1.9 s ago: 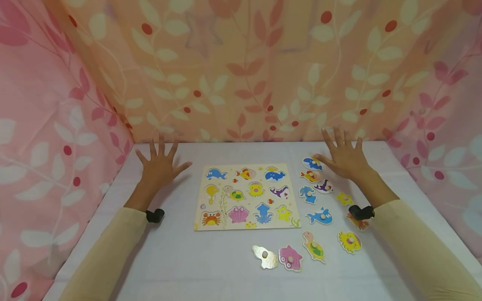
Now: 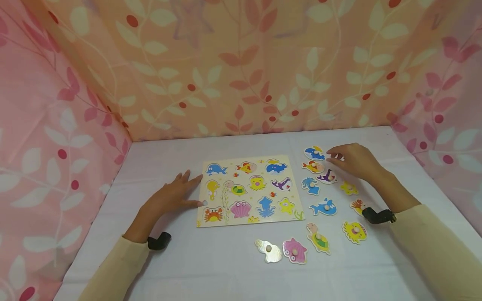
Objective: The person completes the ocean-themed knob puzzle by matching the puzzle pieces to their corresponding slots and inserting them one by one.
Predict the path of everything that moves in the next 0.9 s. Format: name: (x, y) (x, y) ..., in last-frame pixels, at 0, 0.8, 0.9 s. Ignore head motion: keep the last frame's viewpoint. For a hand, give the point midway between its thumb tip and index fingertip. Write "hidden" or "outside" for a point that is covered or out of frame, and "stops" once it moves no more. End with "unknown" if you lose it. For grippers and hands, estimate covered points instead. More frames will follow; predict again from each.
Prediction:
right hand: (329, 159) (318, 155) (317, 155)

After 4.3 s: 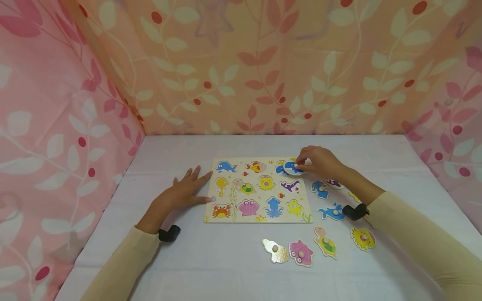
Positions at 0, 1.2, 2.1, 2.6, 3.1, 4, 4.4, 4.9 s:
right hand: (295, 167) (285, 169) (284, 169) (284, 169) (284, 168) (317, 175) (338, 182) (357, 190)

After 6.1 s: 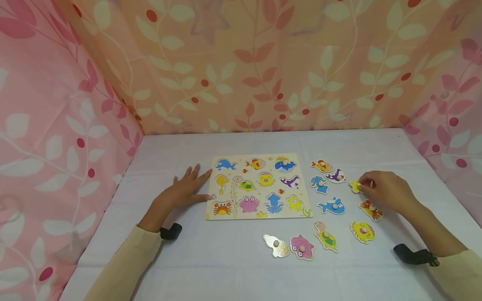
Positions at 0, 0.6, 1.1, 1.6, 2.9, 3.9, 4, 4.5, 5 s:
yellow starfish puzzle piece: (357, 186) (357, 188) (357, 188) (353, 186) (310, 196) (296, 202) stops
right hand: (360, 190) (361, 192) (360, 192) (354, 190) (310, 199) (295, 204) stops

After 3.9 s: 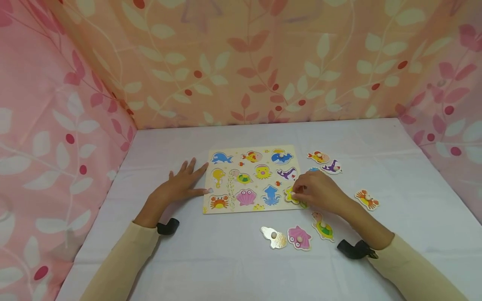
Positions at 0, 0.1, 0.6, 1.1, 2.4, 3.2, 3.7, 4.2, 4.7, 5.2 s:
right hand: (292, 197) (292, 197) (290, 197) (290, 196) (289, 197) (298, 190) (337, 195) (369, 212) (371, 214) (370, 204)

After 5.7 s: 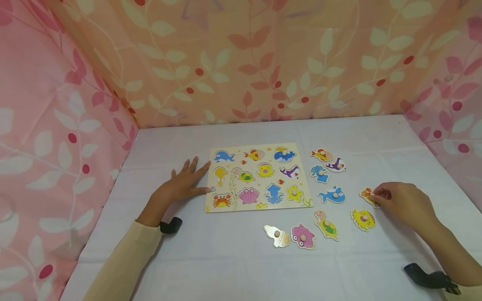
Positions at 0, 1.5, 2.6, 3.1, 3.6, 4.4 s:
orange crab puzzle piece: (371, 197) (279, 192) (233, 199) (221, 200) stops
right hand: (374, 199) (279, 196) (231, 201) (221, 202) (217, 197) (216, 201)

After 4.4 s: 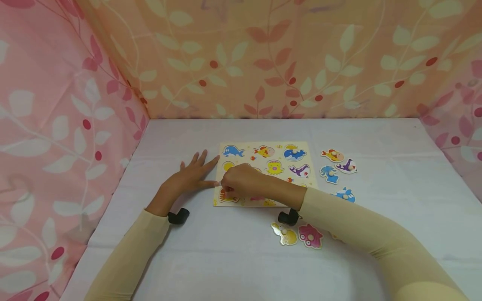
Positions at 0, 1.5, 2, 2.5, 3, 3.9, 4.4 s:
glossy yellow sea creature puzzle piece: (285, 233) (285, 233) (285, 233) (284, 233) (281, 228) (247, 182) (231, 172)
right hand: (225, 196) (266, 209) (281, 236) (280, 236) (278, 229) (249, 185) (234, 173)

